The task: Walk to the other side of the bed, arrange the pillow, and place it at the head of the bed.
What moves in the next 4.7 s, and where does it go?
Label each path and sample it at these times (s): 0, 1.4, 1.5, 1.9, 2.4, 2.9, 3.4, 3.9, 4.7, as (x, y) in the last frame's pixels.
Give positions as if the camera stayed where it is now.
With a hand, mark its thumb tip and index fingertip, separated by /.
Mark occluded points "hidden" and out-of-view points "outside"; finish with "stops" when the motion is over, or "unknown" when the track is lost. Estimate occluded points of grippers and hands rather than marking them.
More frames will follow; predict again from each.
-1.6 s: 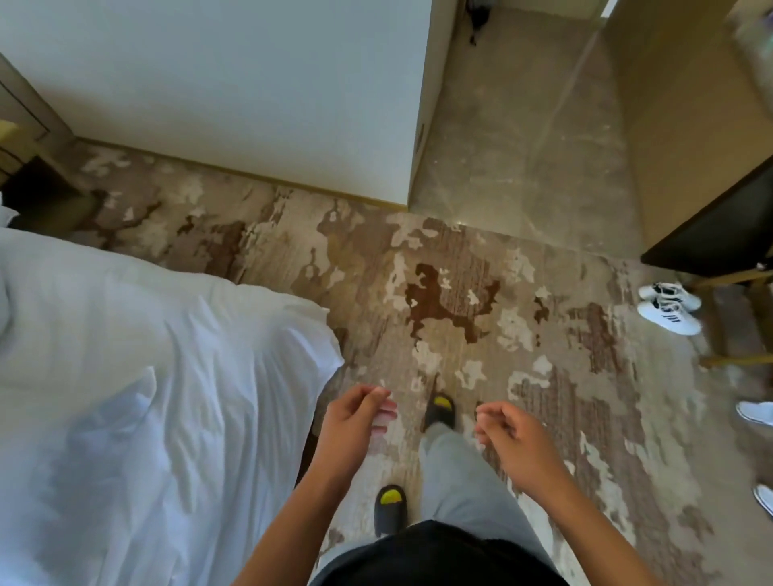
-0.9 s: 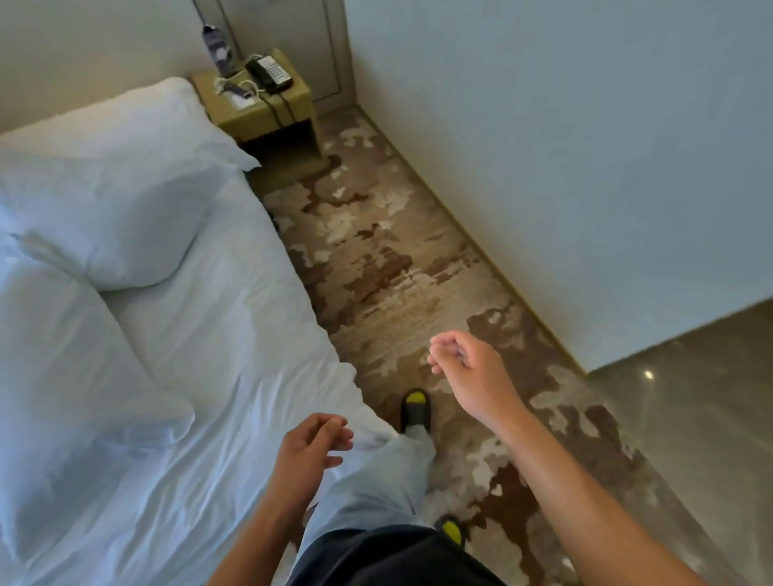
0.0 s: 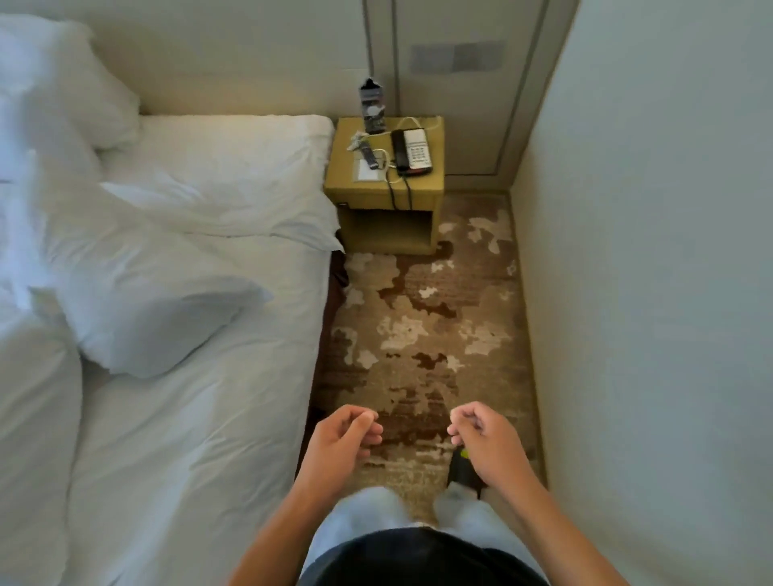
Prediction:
large white pillow: (133, 278) (133, 278) (133, 278) (133, 278) (124, 267) (127, 197) (193, 171) (204, 173) (205, 178)
left hand: (367, 416)/(379, 422) (191, 179)/(199, 182) (178, 185)/(186, 191) (156, 237)/(140, 254) (150, 248)/(137, 261) (138, 161)/(127, 165) (148, 148)/(118, 128) (123, 137)/(132, 149) (115, 151)/(122, 159)
right hand: (455, 420)/(448, 425) (221, 169)/(224, 171) (203, 177)/(208, 182) (169, 228)/(188, 225) (157, 222)/(170, 227) (80, 116)/(100, 116) (175, 95)/(194, 98) (205, 95)/(210, 98) (207, 94)/(217, 102)

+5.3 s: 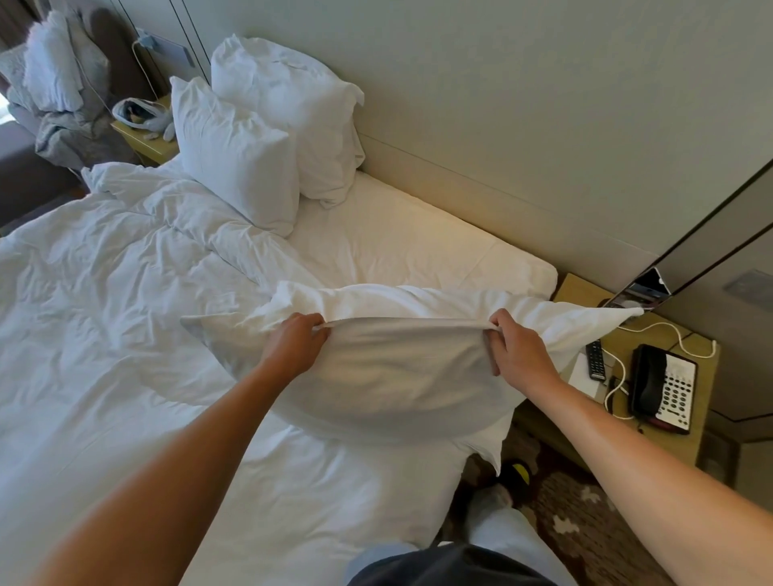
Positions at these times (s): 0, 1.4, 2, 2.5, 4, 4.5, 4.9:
large white pillow: (405, 360) (506, 259) (520, 233) (469, 229) (458, 242) (456, 246) (450, 239)
left hand: (327, 327)/(323, 331) (456, 113)/(464, 125) (488, 96)/(493, 110) (425, 94)/(428, 104) (411, 124)/(402, 123) (400, 123)/(398, 137) (383, 91)/(387, 103)
right hand: (489, 327)/(492, 336) (669, 140)/(665, 157) (661, 143)/(657, 154) (567, 140)/(565, 147) (543, 166)/(543, 175) (543, 162)/(544, 169) (526, 145)/(528, 151)

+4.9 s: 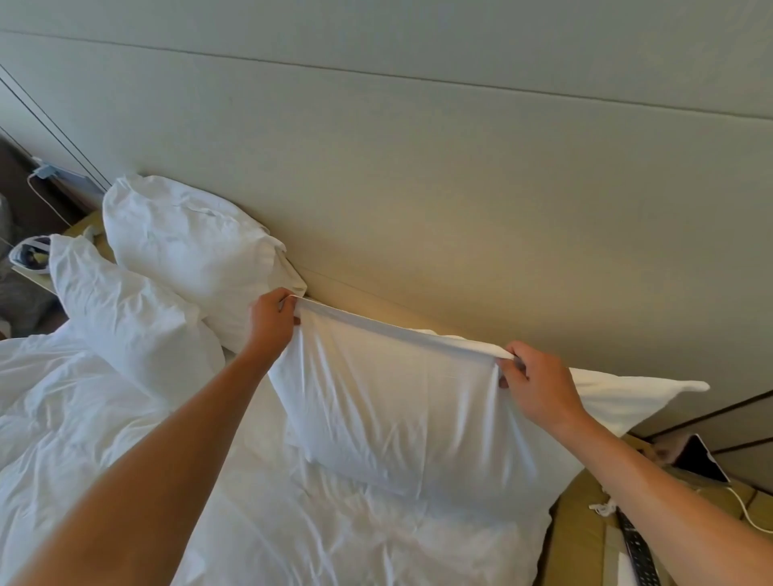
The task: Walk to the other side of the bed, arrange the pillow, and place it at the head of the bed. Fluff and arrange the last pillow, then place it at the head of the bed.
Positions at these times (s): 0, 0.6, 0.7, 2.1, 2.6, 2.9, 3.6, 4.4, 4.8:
large white pillow: (423, 411) (411, 397) (411, 395) (375, 348) stops
left hand: (287, 297)/(297, 307) (280, 288)/(290, 294) (284, 274)/(294, 282) (458, 367)/(428, 347) (568, 508)/(559, 504) outside unknown
right hand: (503, 362)/(508, 376) (474, 340)/(477, 353) (475, 333)/(477, 346) (525, 385)/(518, 351) (681, 533)/(667, 526) outside outside outside outside

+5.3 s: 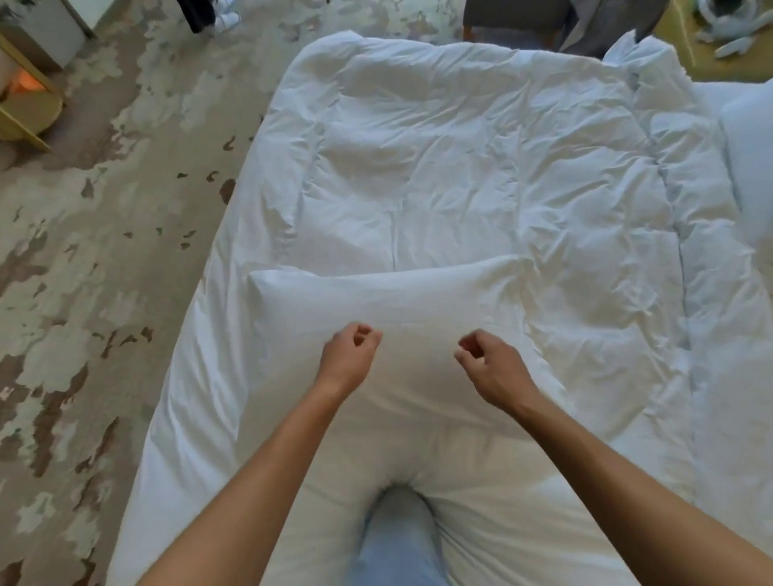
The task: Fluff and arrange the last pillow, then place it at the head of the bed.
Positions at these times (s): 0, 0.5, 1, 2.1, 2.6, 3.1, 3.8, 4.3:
smaller white pillow: (399, 344) (394, 359) (391, 378) (396, 454) outside outside outside outside
left hand: (378, 333)/(373, 338) (368, 295)/(355, 290) (378, 304)/(358, 300) (382, 464)/(355, 443) outside outside outside outside
right hand: (457, 352)/(460, 348) (413, 292)/(431, 284) (422, 327)/(440, 311) (456, 463)/(491, 465) outside outside outside outside

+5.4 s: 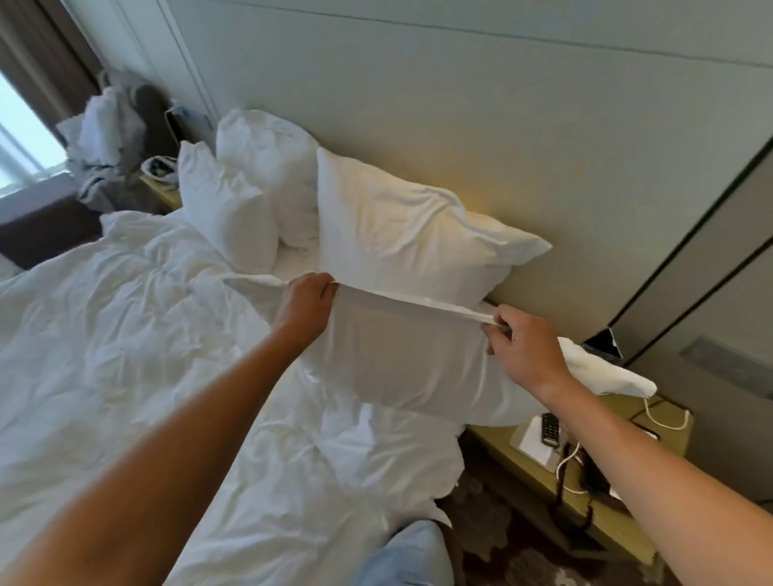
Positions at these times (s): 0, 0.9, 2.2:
smaller white pillow: (411, 353) (377, 301) (337, 264)
left hand: (328, 284)/(327, 303) (332, 244)/(329, 257) (321, 256)/(301, 236)
right hand: (488, 326)/(503, 342) (422, 289)/(431, 299) (380, 249)/(384, 254)

